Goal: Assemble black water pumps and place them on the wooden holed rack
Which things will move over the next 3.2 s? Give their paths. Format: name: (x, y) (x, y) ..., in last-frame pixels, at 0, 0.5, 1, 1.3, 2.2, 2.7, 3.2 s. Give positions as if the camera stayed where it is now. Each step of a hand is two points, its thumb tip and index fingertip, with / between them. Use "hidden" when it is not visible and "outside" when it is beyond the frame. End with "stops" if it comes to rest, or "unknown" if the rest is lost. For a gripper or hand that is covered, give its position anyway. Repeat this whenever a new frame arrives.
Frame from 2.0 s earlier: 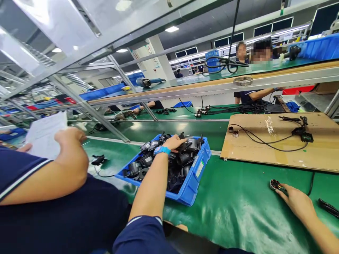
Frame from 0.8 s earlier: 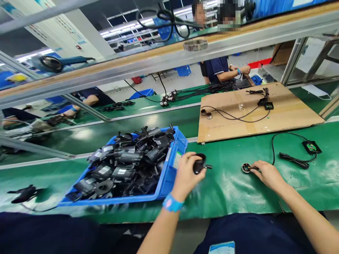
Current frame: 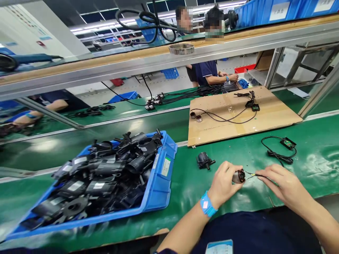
motor stator with black cable and controller: (239, 176) (272, 205) (283, 212) (267, 203) (242, 206) (239, 215) (261, 193)
left hand: (243, 182)/(241, 168) (262, 222)/(250, 195) (244, 187)/(258, 204) (239, 179)/(260, 206) (231, 186)/(256, 218) (234, 189)/(253, 231) (212, 156)/(204, 155)
right hand: (262, 179)/(256, 175) (275, 200)/(268, 193) (277, 194)/(273, 193) (279, 197)/(279, 195) (264, 217)/(256, 203) (252, 227)/(241, 208) (266, 200)/(265, 182)

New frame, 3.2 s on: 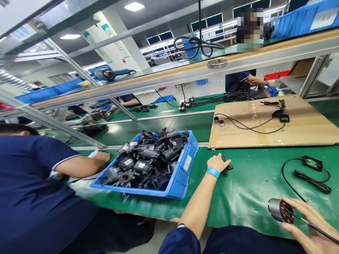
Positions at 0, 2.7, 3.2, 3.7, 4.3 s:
motor stator with black cable and controller: (281, 210) hidden hidden (223, 176) (226, 179)
black plastic pump housing: (225, 166) hidden hidden (222, 176) (226, 180)
right hand: (288, 224)/(288, 203) (304, 177)/(304, 159) (284, 170)/(289, 151) (308, 181)/(309, 166) (304, 164)/(315, 159)

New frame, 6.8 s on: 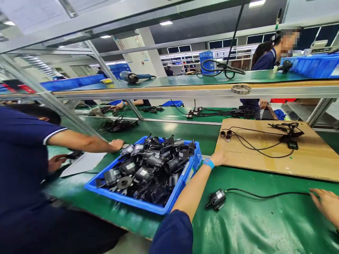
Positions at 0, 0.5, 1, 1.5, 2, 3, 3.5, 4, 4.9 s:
motor stator with black cable and controller: (223, 134) (222, 129) (221, 155) (241, 212) (244, 226) outside hidden hidden (254, 236)
black plastic pump housing: hidden hidden hidden hidden hidden hidden hidden (190, 151) (244, 224)
left hand: (229, 160)/(227, 154) (227, 128)/(225, 128) (227, 153)/(225, 150) (238, 223)/(242, 212) (251, 244)/(248, 222) outside (192, 174)/(185, 164) (196, 158)/(187, 152) (255, 237)/(242, 224)
right hand: (308, 193)/(304, 191) (279, 182)/(276, 182) (278, 139)/(275, 136) outside (269, 253)/(263, 229) outside unknown

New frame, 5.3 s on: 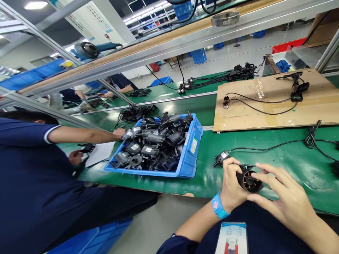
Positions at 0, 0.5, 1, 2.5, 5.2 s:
motor stator with black cable and controller: (224, 157) (224, 157) (224, 154) (211, 143) hidden
black plastic pump housing: (222, 158) (222, 158) (223, 154) (210, 143) hidden
motor stator with black cable and controller: (250, 181) (243, 180) (227, 165) (213, 150) hidden
black plastic pump housing: (247, 179) (241, 180) (226, 165) (212, 150) hidden
pair of motor stators with black cables: (226, 102) (226, 102) (226, 102) (226, 102) (218, 97)
left hand: (259, 186)/(241, 175) (242, 188)/(239, 175) (230, 167)/(223, 151) (212, 154)/(211, 142) (222, 100)/(220, 98)
right hand: (253, 192)/(254, 175) (243, 181)/(243, 176) (244, 160)/(242, 156) unknown

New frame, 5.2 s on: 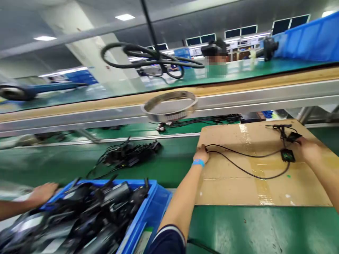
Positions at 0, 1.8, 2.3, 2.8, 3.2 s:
pair of motor stators with black cables: (203, 150) outside outside outside outside
left hand: (208, 152)/(206, 149) outside outside outside outside
right hand: (295, 143)/(296, 144) outside outside unknown

